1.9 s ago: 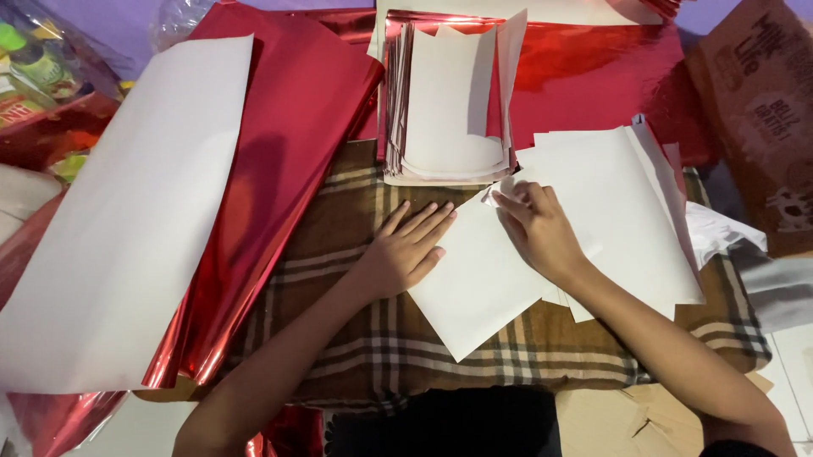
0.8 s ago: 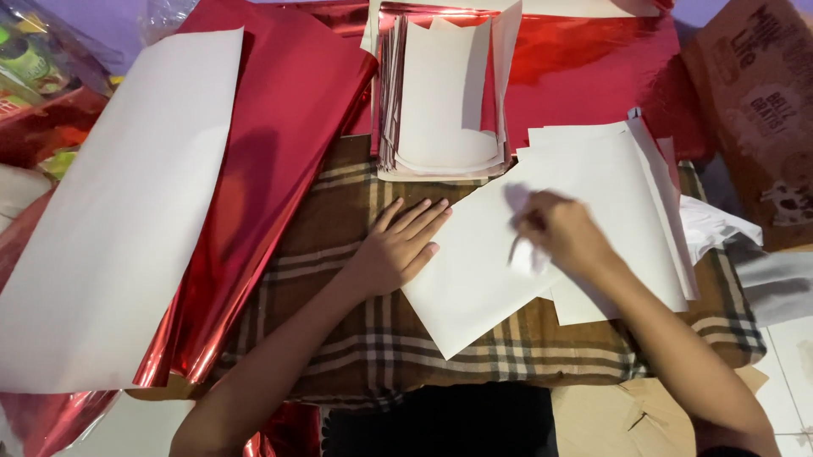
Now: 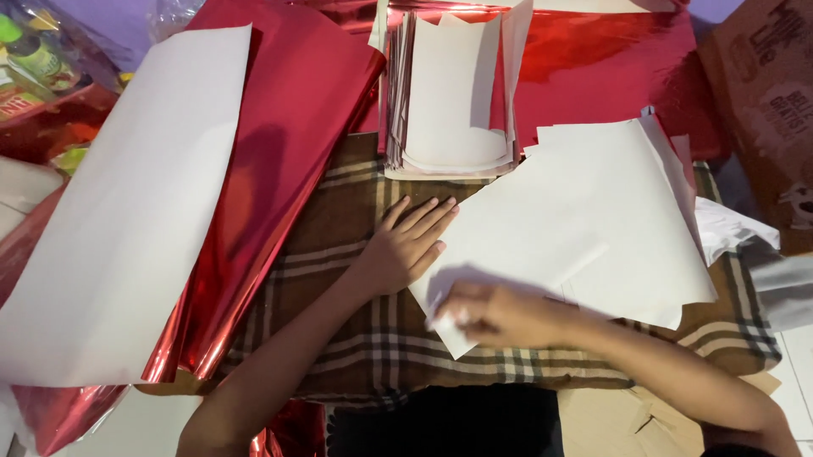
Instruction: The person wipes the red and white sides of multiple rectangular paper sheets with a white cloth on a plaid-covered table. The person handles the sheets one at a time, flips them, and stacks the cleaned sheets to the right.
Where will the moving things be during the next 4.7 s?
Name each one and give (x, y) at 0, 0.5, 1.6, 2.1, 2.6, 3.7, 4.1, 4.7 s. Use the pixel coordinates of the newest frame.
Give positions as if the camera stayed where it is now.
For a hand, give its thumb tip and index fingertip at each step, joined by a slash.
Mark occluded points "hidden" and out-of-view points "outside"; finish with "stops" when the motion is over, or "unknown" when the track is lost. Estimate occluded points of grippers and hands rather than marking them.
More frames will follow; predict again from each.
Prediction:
white cloth: (452, 324) (428, 355) (459, 241) (396, 320) (389, 288) (426, 339) (535, 233) (501, 203)
red and white paper sheet: (495, 259) (498, 259) (490, 267) (480, 279) (481, 279) (481, 271) (479, 279) (475, 283)
right hand: (453, 331)/(434, 316) (442, 358)/(429, 348) (455, 271)/(448, 238) (425, 355)/(403, 314) (408, 318)/(398, 274) (432, 360)/(416, 310) (543, 263)/(542, 224) (483, 252)/(488, 222)

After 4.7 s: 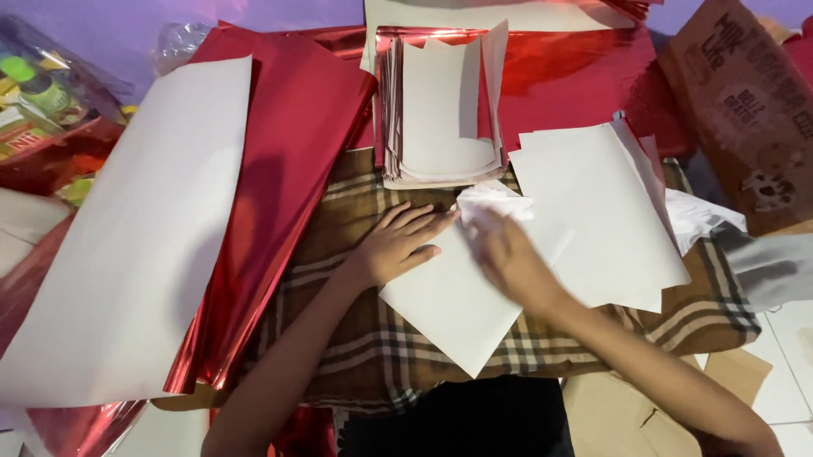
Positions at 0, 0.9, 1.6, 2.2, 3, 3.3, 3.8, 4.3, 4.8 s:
white cloth: (493, 203) (453, 224) (466, 241) (445, 237) (386, 178) (432, 211) (439, 255) (472, 253) (438, 247)
red and white paper sheet: (475, 277) (500, 282) (592, 205) stops
red and white paper sheet: (445, 112) (445, 112) (445, 112) (437, 110) (442, 205) (445, 251) (448, 258) (466, 286) (463, 280)
left hand: (438, 251)/(455, 214) (431, 238)/(439, 232) (443, 249)/(449, 239) (437, 245)/(448, 226) (387, 211)/(401, 193) (436, 251)/(446, 217) (447, 263)/(439, 237) (447, 311)/(460, 243) (446, 308)/(442, 212)
right hand: (480, 251)/(482, 221) (593, 327)/(519, 299) (629, 296)/(620, 242) (465, 204)/(445, 165) (465, 267)/(450, 260) (429, 320)/(443, 283) (460, 262)/(439, 237) (480, 267)/(474, 247) (438, 265)/(435, 243)

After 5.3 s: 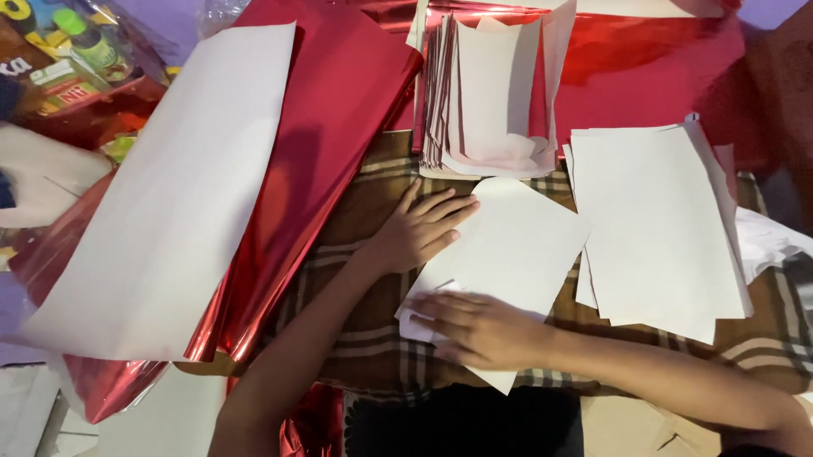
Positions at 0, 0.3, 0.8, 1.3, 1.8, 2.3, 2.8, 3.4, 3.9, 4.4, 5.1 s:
white cloth: (419, 320) (415, 330) (456, 290) (494, 278) (540, 234) (494, 271) (472, 255) (486, 227) (489, 213) (457, 256) (494, 199)
left hand: (456, 233)/(478, 207) (456, 234)/(474, 204) (460, 236)/(479, 212) (460, 235)/(480, 214) (463, 282)/(482, 215) (461, 296)/(483, 221) (460, 304)/(485, 205) stops
right hand: (435, 355)/(415, 323) (435, 369)/(404, 326) (469, 302)/(458, 290) (501, 295)/(499, 286) (546, 256)/(544, 244) (498, 286)/(494, 273) (482, 267)/(472, 259) (485, 240)/(479, 219) (484, 243)/(477, 211) (473, 269)/(460, 260) (501, 221)/(493, 200)

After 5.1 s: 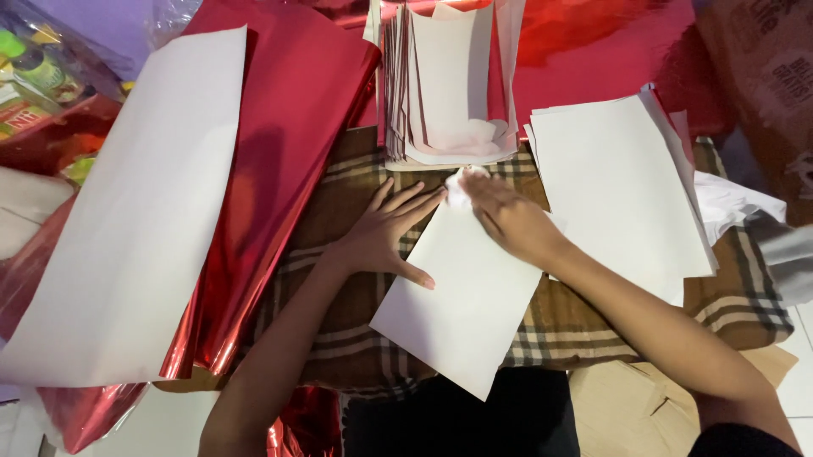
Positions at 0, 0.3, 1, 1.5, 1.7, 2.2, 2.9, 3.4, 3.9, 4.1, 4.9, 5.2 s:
white cloth: (462, 187) (477, 184) (494, 233) (543, 241) (549, 235) (428, 341) (377, 307) (369, 325) (381, 285) (371, 333) (427, 292) (452, 288)
left hand: (437, 295)/(449, 188) (435, 294)/(448, 191) (435, 291)/(452, 201) (436, 291)/(451, 201) (435, 281)/(456, 217) (443, 264)/(454, 208) (432, 225)/(453, 210) stops
right hand: (471, 208)/(462, 188) (475, 202)/(474, 189) (497, 247)/(490, 244) (549, 260)/(540, 247) (556, 247)/(554, 246) (440, 366)/(423, 367) (399, 346)/(373, 310) (395, 347)/(363, 326) (398, 305)/(378, 281) (397, 371)/(364, 341) (448, 322)/(435, 313) (454, 304)/(437, 300)

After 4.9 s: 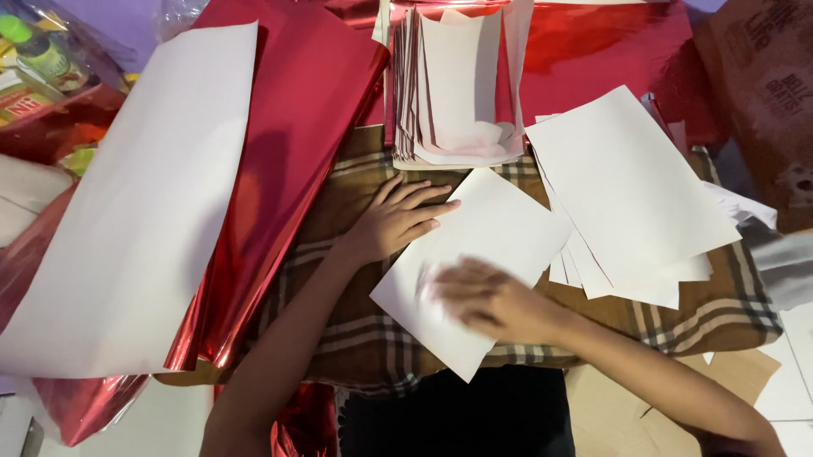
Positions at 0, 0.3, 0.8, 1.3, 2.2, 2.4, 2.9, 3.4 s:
white cloth: (432, 289) (458, 285) (451, 339) (469, 249) (449, 182) (452, 184) (452, 184) (445, 212)
red and white paper sheet: (471, 270) (471, 270) (466, 271) (469, 276) (622, 136) (615, 121) (646, 160) (601, 180)
left hand: (437, 226)/(456, 205) (437, 225)/(456, 207) (438, 225)/(456, 209) (449, 254)/(459, 188) (407, 182)/(412, 181) (410, 184)/(416, 184) (411, 183)/(415, 185) (414, 187)/(422, 183)
right hand: (453, 319)/(439, 310) (460, 301)/(443, 297) (453, 355)/(437, 351) (475, 239)/(452, 217) (696, 152)/(693, 137) (707, 173)/(722, 182) (725, 214)/(774, 213) (508, 161)/(509, 141)

